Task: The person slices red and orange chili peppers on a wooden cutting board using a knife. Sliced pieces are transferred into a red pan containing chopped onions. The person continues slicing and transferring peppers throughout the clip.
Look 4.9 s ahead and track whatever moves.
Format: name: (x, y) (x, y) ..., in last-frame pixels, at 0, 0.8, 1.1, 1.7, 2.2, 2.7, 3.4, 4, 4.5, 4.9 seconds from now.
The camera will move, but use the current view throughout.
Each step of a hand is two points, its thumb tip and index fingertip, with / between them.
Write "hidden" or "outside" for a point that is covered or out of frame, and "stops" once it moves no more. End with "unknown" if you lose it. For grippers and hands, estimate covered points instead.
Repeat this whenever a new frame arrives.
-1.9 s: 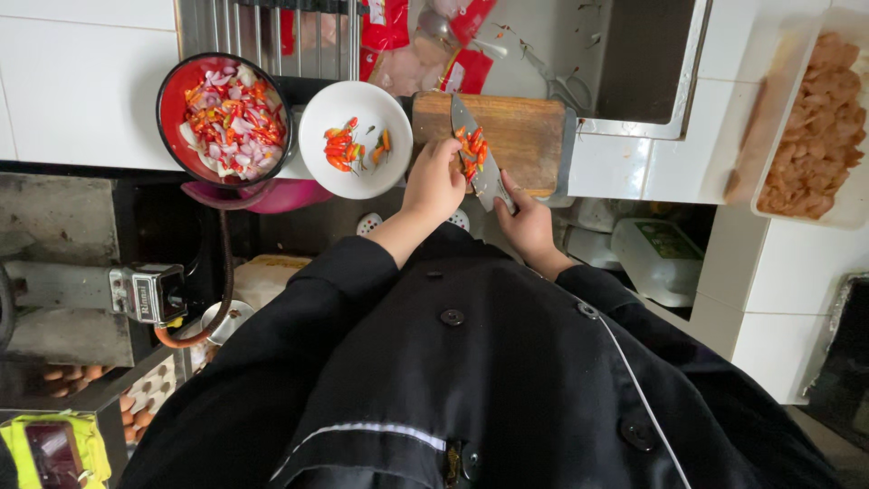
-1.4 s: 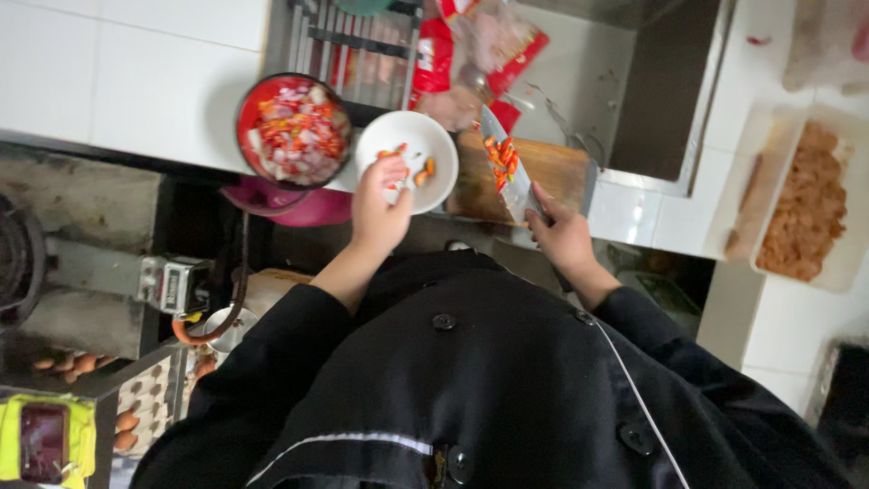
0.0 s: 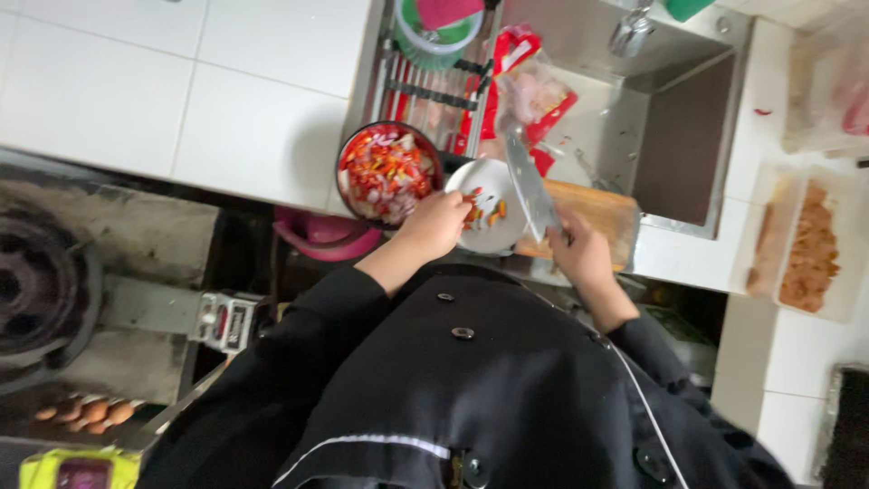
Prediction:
kitchen knife: (532, 194) (592, 229) (548, 226) (558, 202) (545, 215) (532, 215) (525, 209) (532, 208) (525, 202) (538, 215)
red chili pepper: hidden hidden (476, 171) (527, 206) (528, 205) (524, 207) (533, 205) stops
left hand: (462, 218)/(465, 209) (456, 201)/(456, 198) (481, 192)/(481, 183) (525, 212)/(527, 204) (520, 212)/(526, 209) (519, 215)/(522, 214) (521, 212)/(525, 211) (519, 211)/(520, 212) (520, 213)/(524, 210) (523, 207)/(526, 200)
right hand: (550, 232)/(556, 209) (603, 263)/(613, 241) (573, 256)/(578, 242) (580, 235)/(588, 228) (576, 243)/(582, 241) (581, 254)/(574, 239) (563, 246)/(559, 235) (571, 247)/(566, 237) (551, 234)/(556, 229) (567, 254)/(572, 248)

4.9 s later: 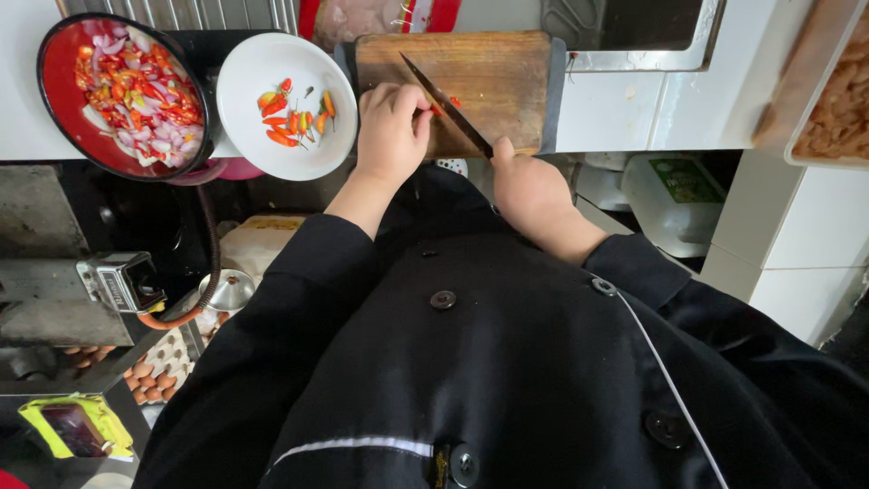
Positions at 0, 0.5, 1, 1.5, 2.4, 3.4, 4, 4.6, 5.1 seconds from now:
kitchen knife: (455, 115) (459, 119) (468, 120) (464, 125) (452, 126) (436, 124) (490, 111) (494, 121) (491, 111)
left hand: (426, 113)/(421, 106) (438, 120)/(429, 105) (441, 116)/(438, 100) (438, 119)/(430, 101) (435, 122)/(426, 103) (424, 120)/(408, 105) (438, 111)/(431, 100) (418, 88)/(418, 69) (460, 118)/(468, 105)
right hand: (499, 167)/(509, 155) (497, 167)/(508, 162) (505, 168)/(518, 162) (507, 176)/(515, 168) (505, 188)/(505, 165) (496, 178)/(494, 162) (527, 157)/(539, 149) (516, 170)/(516, 172) (514, 167)/(523, 156)

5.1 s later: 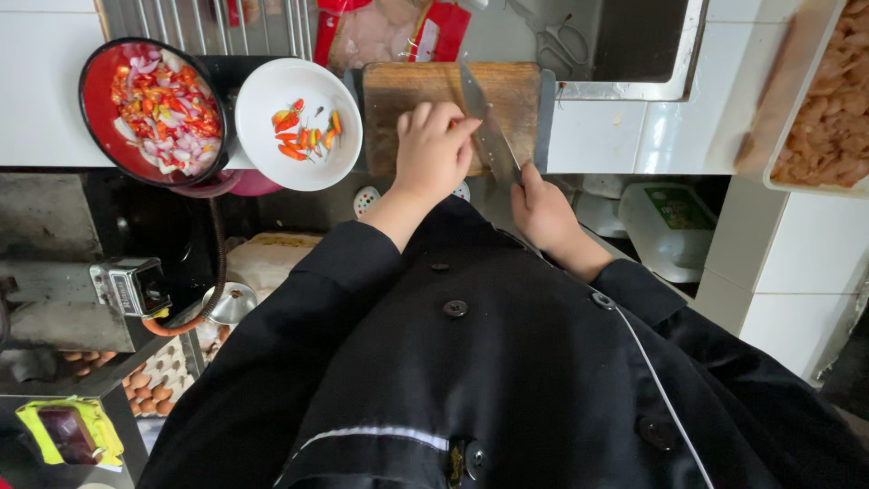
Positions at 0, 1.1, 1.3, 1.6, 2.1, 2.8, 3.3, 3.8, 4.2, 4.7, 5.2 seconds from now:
kitchen knife: (493, 136) (444, 159) (445, 155) (451, 151) (463, 143) (453, 136) (440, 136) (438, 117) (440, 136) (440, 124) (441, 144)
red chili pepper: hidden hidden (308, 132) (354, 141) (437, 131) (442, 127) (439, 128) stops
left hand: (464, 141)/(473, 129) (315, 128)/(309, 113) (310, 137)/(291, 102) (359, 150)/(354, 133) (442, 158)/(444, 146) (438, 139)/(437, 132) (442, 140)/(434, 146) (438, 144)/(436, 146) stops
right hand: (514, 187)/(523, 178) (472, 201)/(480, 180) (475, 201)/(483, 180) (480, 191)/(488, 180) (492, 188)/(502, 180) (493, 197)/(496, 179) (477, 201)/(480, 184) (470, 174)/(474, 160) (476, 197)/(479, 185) (471, 179)/(475, 168) (479, 195)/(480, 184)

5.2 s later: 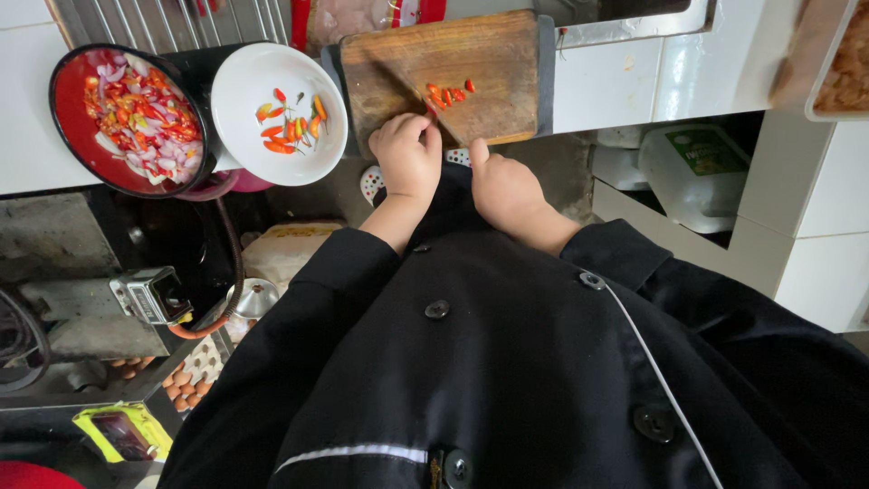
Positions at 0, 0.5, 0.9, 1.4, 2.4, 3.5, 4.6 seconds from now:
kitchen knife: (437, 120) (429, 115) (439, 117) (426, 124) (454, 128) (453, 125) (440, 124)
left hand: (432, 124)/(429, 124) (432, 129)/(430, 128) (427, 130)/(417, 126) (424, 129)/(417, 128) (295, 138)/(289, 124) (424, 138)/(427, 128) (430, 138)/(425, 135)
right hand: (483, 171)/(483, 159) (477, 174)/(478, 158) (491, 172)/(493, 157) (491, 184)/(491, 169) (489, 179)/(498, 169) (488, 174)/(494, 159) (480, 184)/(488, 168)

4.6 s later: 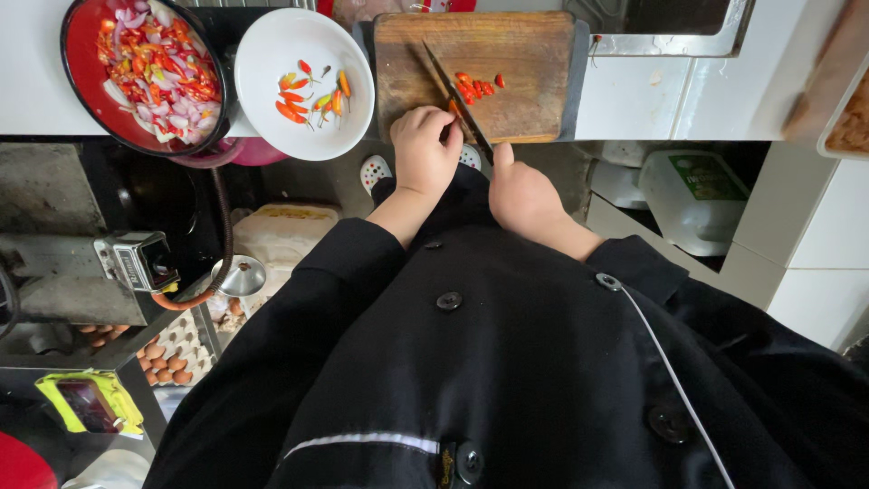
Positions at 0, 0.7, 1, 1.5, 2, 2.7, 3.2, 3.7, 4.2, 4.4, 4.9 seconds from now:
kitchen knife: (464, 111) (470, 141) (468, 144) (458, 131) (515, 129) (489, 121) (478, 125) (471, 123) (483, 129) (533, 89) (509, 105)
left hand: (455, 124)/(451, 120) (442, 124)/(430, 109) (441, 122)/(426, 112) (439, 122)/(428, 114) (431, 83)/(417, 62) (448, 113)/(452, 102) (452, 112)/(453, 107) (450, 112)/(451, 111) (451, 114)/(452, 113) (447, 116)/(442, 110) (457, 120)/(445, 86)
right hand: (498, 177)/(507, 161) (521, 194)/(524, 179) (522, 196)/(523, 181) (516, 194)/(515, 176) (542, 179)/(554, 167) (532, 175)/(539, 164) (525, 185)/(527, 167) (518, 178)/(518, 165) (519, 177)/(525, 163) (553, 157)/(562, 137) (530, 150)/(538, 104)

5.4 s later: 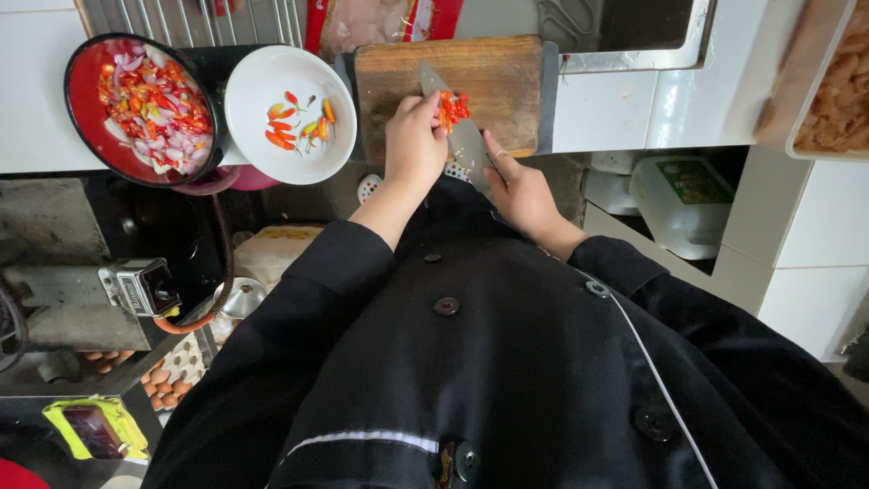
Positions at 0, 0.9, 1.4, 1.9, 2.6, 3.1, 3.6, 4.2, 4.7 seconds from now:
kitchen knife: (459, 133) (374, 144) (268, 142) (563, 134) (522, 127) (498, 125) (288, 100) (455, 98) (509, 123)
small pile of red chili slices: (452, 109) (353, 116) (207, 124) hidden hidden hidden hidden hidden hidden
left hand: (440, 128)/(440, 92) (272, 183)/(245, 163) (219, 192)/(191, 170) (339, 183)/(307, 146) (486, 156)/(490, 113) (481, 156)/(470, 110) (255, 142)/(206, 120) (396, 149)/(398, 151) (398, 128)/(401, 120)
right hand: (485, 174)/(486, 130) (430, 184)/(411, 133) (343, 164)/(300, 128) (581, 179)/(595, 137) (548, 165)/(551, 125) (526, 157)/(525, 115) (367, 119)/(322, 83) (495, 146)/(502, 131) (540, 174)/(549, 157)

